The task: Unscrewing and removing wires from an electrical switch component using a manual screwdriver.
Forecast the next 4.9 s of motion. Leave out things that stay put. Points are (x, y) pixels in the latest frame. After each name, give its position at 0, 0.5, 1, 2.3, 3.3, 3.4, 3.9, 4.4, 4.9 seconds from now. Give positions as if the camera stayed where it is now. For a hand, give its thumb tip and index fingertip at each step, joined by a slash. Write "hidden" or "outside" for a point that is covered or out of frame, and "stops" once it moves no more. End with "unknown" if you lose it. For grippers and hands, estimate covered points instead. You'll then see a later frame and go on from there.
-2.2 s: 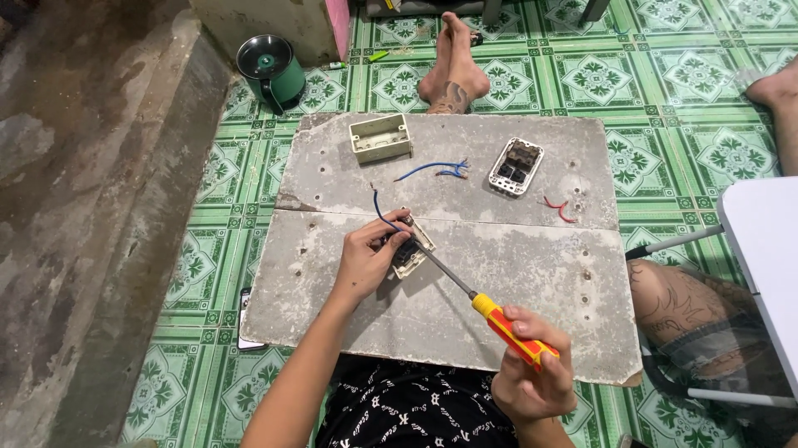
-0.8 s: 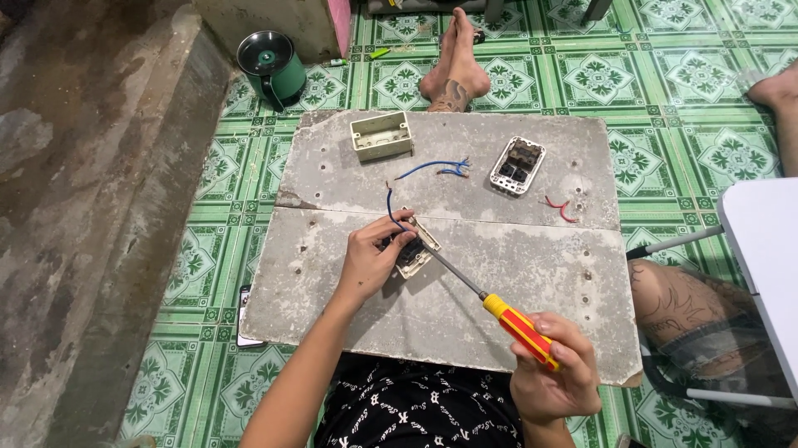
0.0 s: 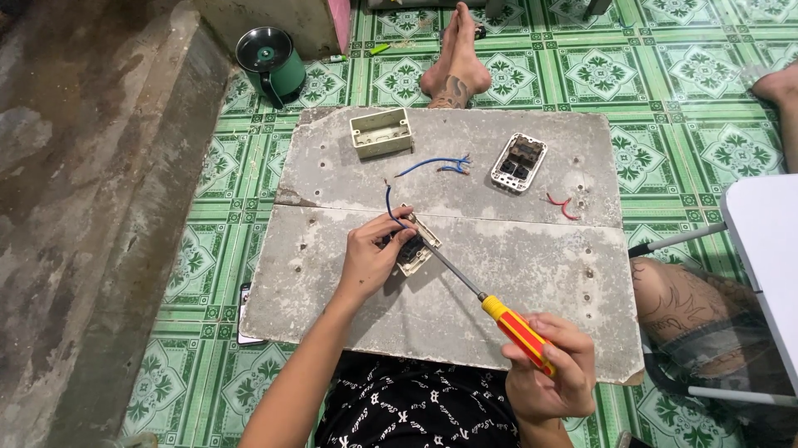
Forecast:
yellow and red screwdriver: (490, 304) (491, 302) (514, 296) (502, 292) (523, 312) (531, 312) (525, 308) (476, 309) (471, 312)
short blue wire: (389, 209) (390, 195) (418, 199) (423, 168) stops
left hand: (414, 230)/(418, 229) (411, 233)/(418, 230) (422, 242)/(420, 234) (415, 218)/(414, 202) (421, 273)/(413, 217) (427, 268)/(414, 219) (363, 243)/(380, 233) (416, 304)/(429, 291) (415, 308)/(425, 297)
right hand: (507, 344)/(545, 348) (505, 335)/(542, 338) (548, 327)/(569, 321) (521, 322)/(527, 316) (542, 336)/(537, 319) (553, 336)/(548, 321) (541, 337)/(550, 319) (497, 330)/(499, 318) (490, 333)/(490, 321)

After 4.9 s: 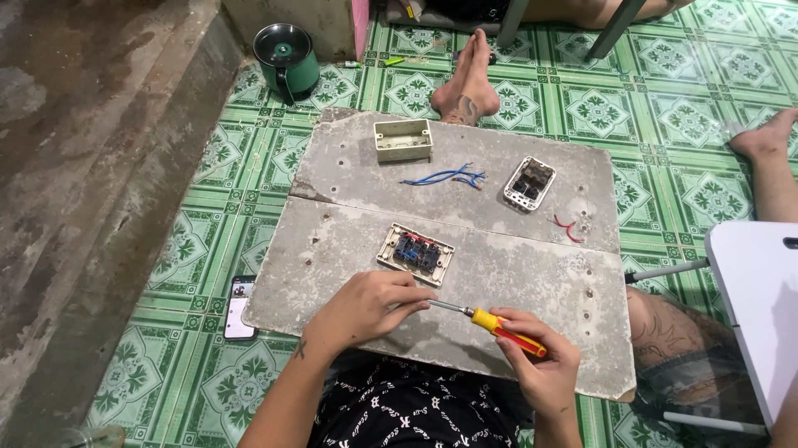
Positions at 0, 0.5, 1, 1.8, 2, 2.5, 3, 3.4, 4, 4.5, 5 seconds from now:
yellow and red screwdriver: (480, 317) (472, 327) (535, 316) (505, 259) (493, 255) (489, 250) (485, 247) (484, 251) (484, 249) (482, 248) (470, 238)
cream switch plate with black terminals and wires: (416, 254) (416, 254) (423, 257) (422, 270) stops
left hand: (424, 310)/(434, 300) (439, 327)/(444, 318) (443, 283)/(439, 234) (441, 289)/(439, 254) (438, 293)/(440, 263) (436, 289)/(443, 266) (436, 288)/(441, 265) stops
right hand: (497, 339)/(498, 327) (493, 345)/(487, 334) (577, 328)/(587, 308) (522, 250)/(550, 207) (507, 247)/(546, 200) (504, 246)/(539, 205) (496, 243)/(531, 207) (498, 246)/(532, 211) (494, 246)/(528, 212) (483, 240)/(528, 215) (459, 231)/(493, 198)

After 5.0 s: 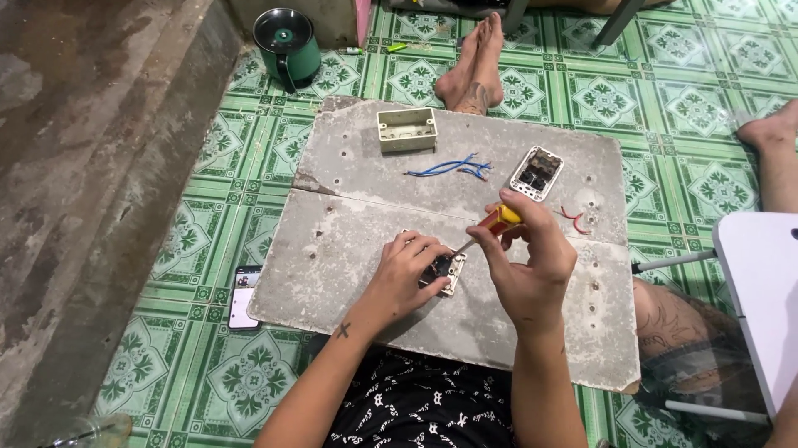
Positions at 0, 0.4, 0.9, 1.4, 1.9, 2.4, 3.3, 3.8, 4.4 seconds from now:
left hand: (444, 283)/(448, 253) (442, 283)/(448, 253) (444, 284)/(449, 254) (443, 284)/(449, 255) (442, 286)/(448, 256) (437, 289)/(447, 255) (437, 288)/(448, 257) (440, 289)/(450, 251) (463, 257)/(469, 244)
right hand: (471, 225)/(508, 191) (475, 232)/(512, 182) (484, 230)/(504, 200) (493, 227)/(513, 193) (510, 225)/(533, 183) (509, 225)/(527, 190) (494, 224)/(531, 194) (495, 227)/(529, 193) (500, 225)/(516, 182)

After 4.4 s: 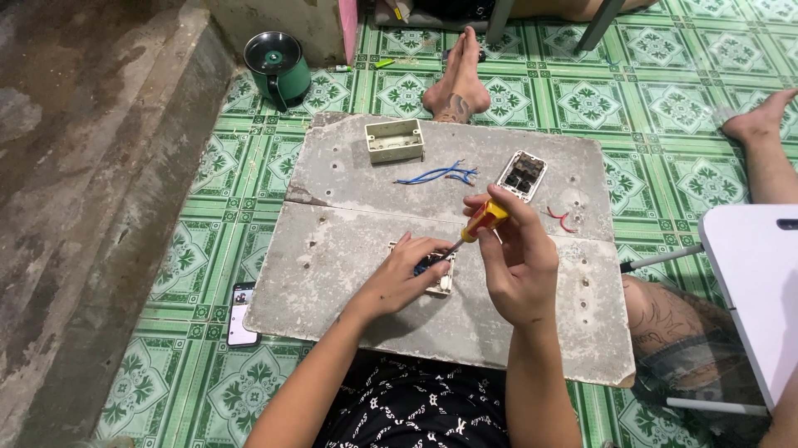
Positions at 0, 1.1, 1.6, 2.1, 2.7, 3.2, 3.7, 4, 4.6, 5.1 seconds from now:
yellow and red screwdriver: (468, 234) (465, 227) (463, 227) (449, 235) (469, 235) (478, 246) (505, 253) (516, 273) (495, 258) (493, 262)
left hand: (450, 262)/(457, 249) (453, 254)/(455, 251) (454, 256)/(455, 252) (457, 256)/(451, 257) (451, 264)/(452, 258) (454, 289)/(461, 243) (451, 299)/(457, 227) (433, 303)/(436, 243) (431, 300)/(435, 253) (432, 297)/(431, 250)
right hand: (480, 229)/(491, 187) (477, 211)/(483, 176) (470, 211)/(476, 178) (428, 233)/(456, 204) (445, 225)/(475, 181) (465, 238)/(470, 209) (491, 254)/(480, 228) (467, 278)/(460, 261) (458, 266)/(446, 252) (449, 263)/(455, 263)

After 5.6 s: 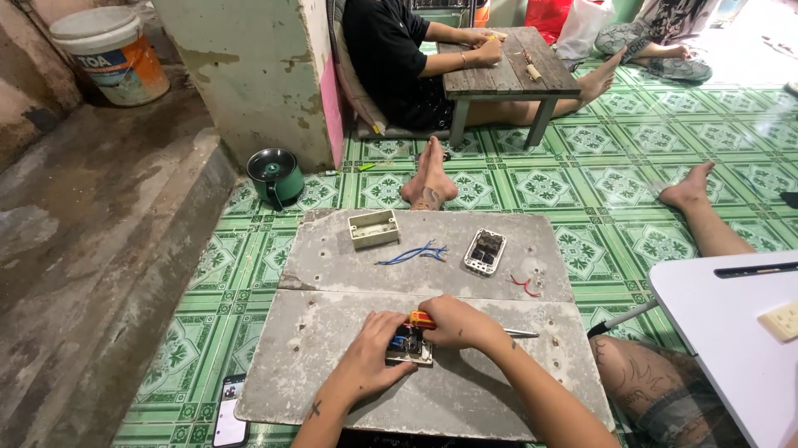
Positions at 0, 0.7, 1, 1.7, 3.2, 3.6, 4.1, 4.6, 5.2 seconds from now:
yellow and red screwdriver: (469, 327) (468, 327) (469, 328) (470, 323) (473, 329) (497, 297) (448, 323) (437, 322) (425, 319)
left hand: (415, 365)/(409, 317) (415, 364)/(411, 317) (416, 364)/(410, 319) (416, 367)/(414, 319) (416, 370)/(414, 323) (422, 371)/(416, 331) stops
right hand: (427, 331)/(431, 333) (426, 332)/(433, 333) (426, 332)/(432, 333) (429, 334)/(431, 330) (430, 338)/(435, 336) (482, 301)/(480, 294) (446, 320)/(445, 314) (436, 323)/(446, 295) (412, 314)/(412, 291)

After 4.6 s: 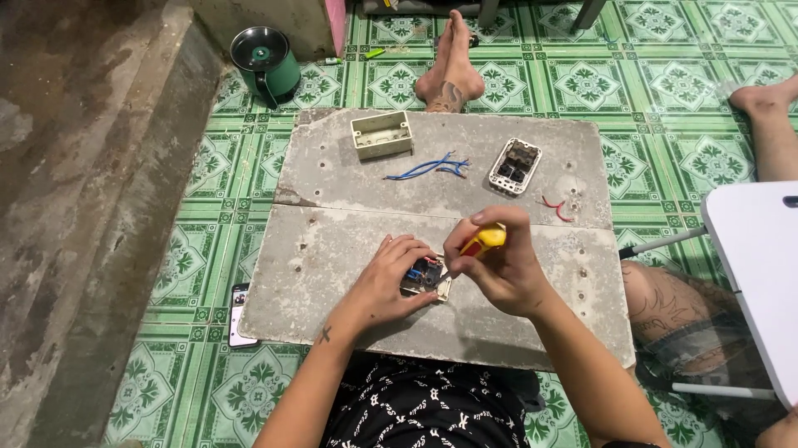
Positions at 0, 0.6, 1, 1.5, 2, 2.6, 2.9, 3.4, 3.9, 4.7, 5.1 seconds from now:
yellow and red screwdriver: (460, 259) (447, 259) (454, 259) (444, 229) (459, 182) (459, 182) (466, 179) (460, 180) (465, 175) stops
cream switch plate with black terminals and wires: (420, 275) (419, 275) (421, 274) (424, 255) (436, 216) stops
left hand: (434, 302)/(434, 258) (436, 303)/(432, 259) (432, 304)/(433, 257) (431, 289)/(432, 241) (436, 245)/(448, 200) (443, 246)/(454, 198) (444, 243)/(460, 191) (456, 223)/(462, 215) (461, 219)/(449, 216) (463, 221)/(458, 216) (468, 220)/(458, 216)
right hand: (458, 260)/(474, 227) (430, 252)/(432, 226) (462, 250)/(439, 218) (449, 212)/(413, 183) (457, 158)/(437, 122) (453, 161)/(448, 91) (477, 141)/(443, 104) (456, 149)/(457, 84) (452, 142)/(446, 117) (452, 144)/(443, 123) (453, 143)/(443, 110)

